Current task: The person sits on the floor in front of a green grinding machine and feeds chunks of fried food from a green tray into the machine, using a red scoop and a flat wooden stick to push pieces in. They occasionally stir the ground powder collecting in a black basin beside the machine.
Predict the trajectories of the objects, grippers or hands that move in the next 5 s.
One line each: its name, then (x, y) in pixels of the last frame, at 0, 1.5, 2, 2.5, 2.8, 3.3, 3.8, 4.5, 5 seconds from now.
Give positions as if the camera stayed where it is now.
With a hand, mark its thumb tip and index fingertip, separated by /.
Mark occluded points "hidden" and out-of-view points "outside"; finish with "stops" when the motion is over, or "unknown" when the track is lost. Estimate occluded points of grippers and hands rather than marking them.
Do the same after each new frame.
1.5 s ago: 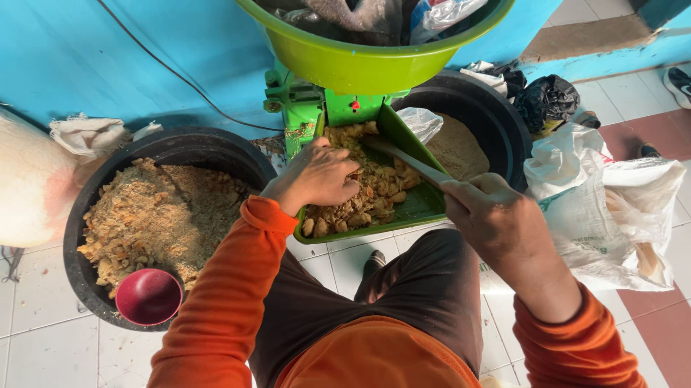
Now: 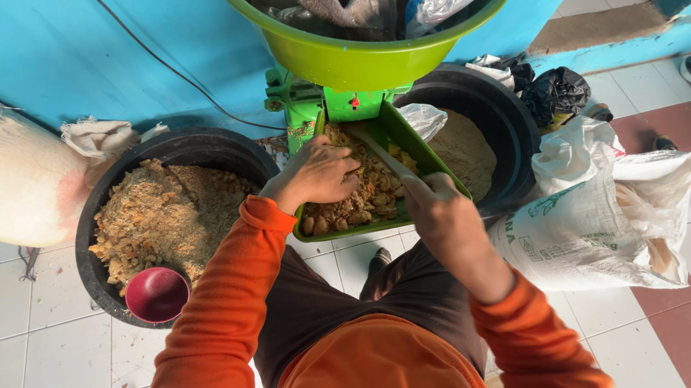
flat wooden stick: (397, 167) (408, 164) (423, 173) (418, 170) (405, 168) (428, 174) (405, 160) (399, 162) (409, 169)
right hand: (408, 191)/(406, 174) (430, 205)/(440, 196) (453, 209)/(480, 202) (445, 207)/(470, 204) (434, 202)/(456, 196) (463, 208)/(489, 203) (424, 194)/(441, 188) (421, 198)/(435, 189) (432, 195)/(447, 189)

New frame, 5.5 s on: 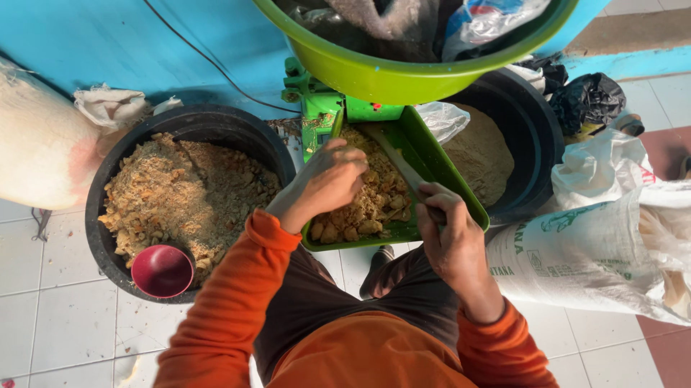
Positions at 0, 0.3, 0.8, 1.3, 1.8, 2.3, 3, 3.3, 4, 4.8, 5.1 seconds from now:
flat wooden stick: (409, 175) (471, 188) (421, 175) (449, 180) (454, 183) (415, 174) (444, 186) (448, 181) (419, 161) (401, 167) (448, 187)
left hand: (354, 172)/(360, 172) (371, 138)/(377, 138) (360, 170)/(364, 162) (372, 176)/(366, 158) (369, 179)/(365, 163) (366, 180)/(360, 164) (367, 179)/(362, 165) (367, 180)/(361, 168) stops
right hand: (425, 211)/(440, 205) (523, 245)/(547, 243) (436, 214)/(451, 208) (489, 222)/(505, 215) (493, 221)/(510, 215) (433, 207)/(449, 201) (486, 225)/(502, 219) (481, 217)/(501, 213) (435, 195)/(445, 189) (411, 199)/(420, 193) (490, 226)/(505, 221)

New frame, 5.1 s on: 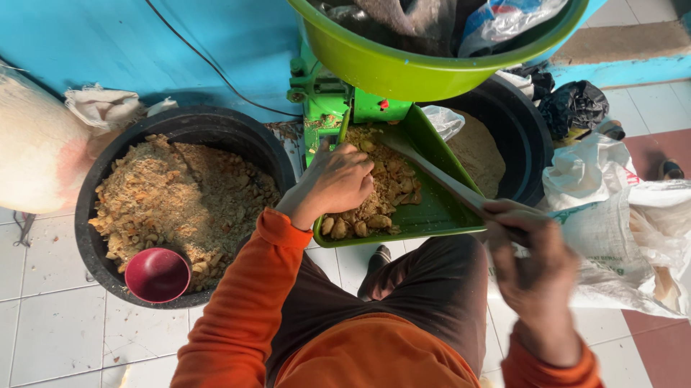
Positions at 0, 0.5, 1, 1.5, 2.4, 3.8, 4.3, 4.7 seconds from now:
flat wooden stick: (453, 185) (419, 181) (405, 168) (428, 169) (410, 172) (476, 206) (412, 176) (428, 178)
right hand: (495, 224)/(510, 218) (446, 214)/(459, 209) (411, 201)/(421, 195) (449, 205)/(459, 200) (424, 206)/(434, 201) (522, 244)/(541, 236) (429, 214)/(440, 209) (441, 216)/(451, 210)

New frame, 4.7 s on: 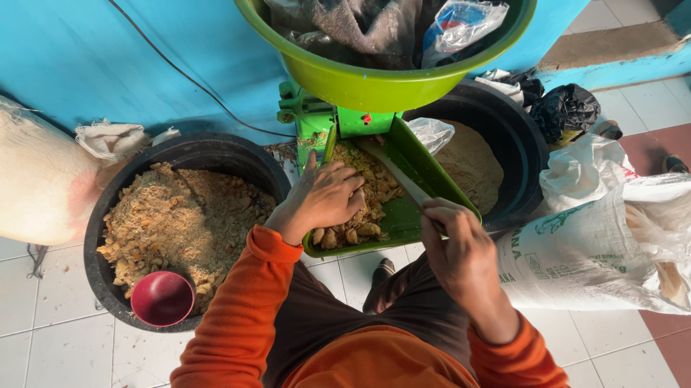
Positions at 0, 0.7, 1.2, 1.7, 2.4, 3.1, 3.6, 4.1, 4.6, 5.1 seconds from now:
flat wooden stick: (408, 184) (454, 203) (446, 196) (410, 172) (432, 184) (438, 189) (402, 185) (409, 176) (441, 188) (406, 189)
left hand: (360, 192)/(358, 181) (357, 193)/(357, 184) (359, 194)/(356, 186) (359, 191)/(357, 182) (358, 191)/(356, 184) (358, 188)/(348, 182) (359, 185)/(347, 172) (357, 189)/(344, 181) stops
right hand: (425, 221)/(433, 214) (500, 244)/(514, 230) (476, 237)/(487, 227) (423, 203)/(427, 195) (457, 217)/(462, 210) (466, 219)/(474, 213) (430, 218)/(436, 215) (432, 213)/(435, 206) (476, 226)/(485, 220) (428, 225)/(432, 219)

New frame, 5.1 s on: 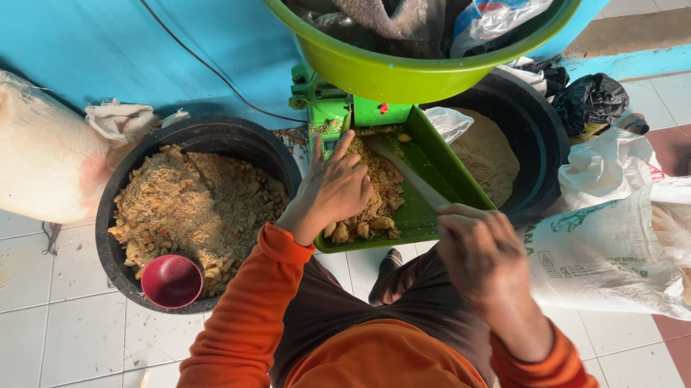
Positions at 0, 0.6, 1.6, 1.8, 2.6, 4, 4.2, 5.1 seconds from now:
flat wooden stick: (422, 188) (451, 199) (442, 182) (420, 175) (505, 226) (431, 172) (463, 192) (440, 177)
left hand: (366, 179)/(355, 176) (365, 180)/(354, 178) (364, 181)/(355, 177) (363, 181)/(355, 178) (343, 217)/(341, 202) (357, 154)/(361, 150) (360, 144)/(367, 141) (357, 175)/(347, 173)
right hand: (444, 226)/(449, 221) (487, 235)/(490, 230) (467, 219)/(471, 211) (438, 209)/(441, 200) (549, 266)/(564, 247) (449, 216)/(457, 210) (495, 235)/(511, 229) (463, 213)/(471, 209)

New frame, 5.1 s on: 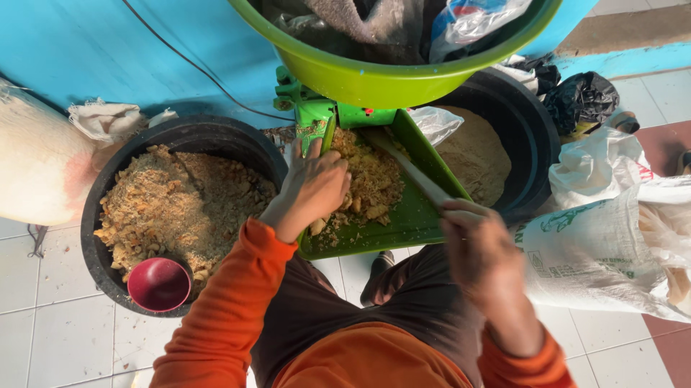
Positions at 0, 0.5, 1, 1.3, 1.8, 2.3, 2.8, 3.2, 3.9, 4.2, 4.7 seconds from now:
flat wooden stick: (423, 181) (403, 194) (407, 180) (464, 204) (441, 187) (427, 185) (441, 182) (450, 196) (423, 176) (445, 182) (451, 194)
small pile of fried food chunks: (367, 182) (366, 186) (368, 183) (367, 182) (366, 185) (366, 179) (368, 171) (370, 165) (364, 162) stops
left hand: (344, 177)/(335, 174) (338, 183)/(331, 182) (333, 173)/(330, 181) (328, 171)/(326, 184) (348, 152)/(355, 148) (342, 170)/(348, 160) (370, 212)/(374, 203) (369, 195)/(365, 170) (341, 197)/(343, 187) (351, 202)/(351, 188) (351, 198)/(353, 190)
right hand: (447, 218)/(455, 214) (432, 228)/(444, 225) (432, 217)/(437, 213) (500, 247)/(512, 239) (468, 227)/(479, 222) (455, 224)/(466, 219) (473, 219)/(478, 213) (480, 239)/(492, 229) (439, 207)/(445, 203) (473, 214)/(478, 206) (477, 232)/(488, 224)

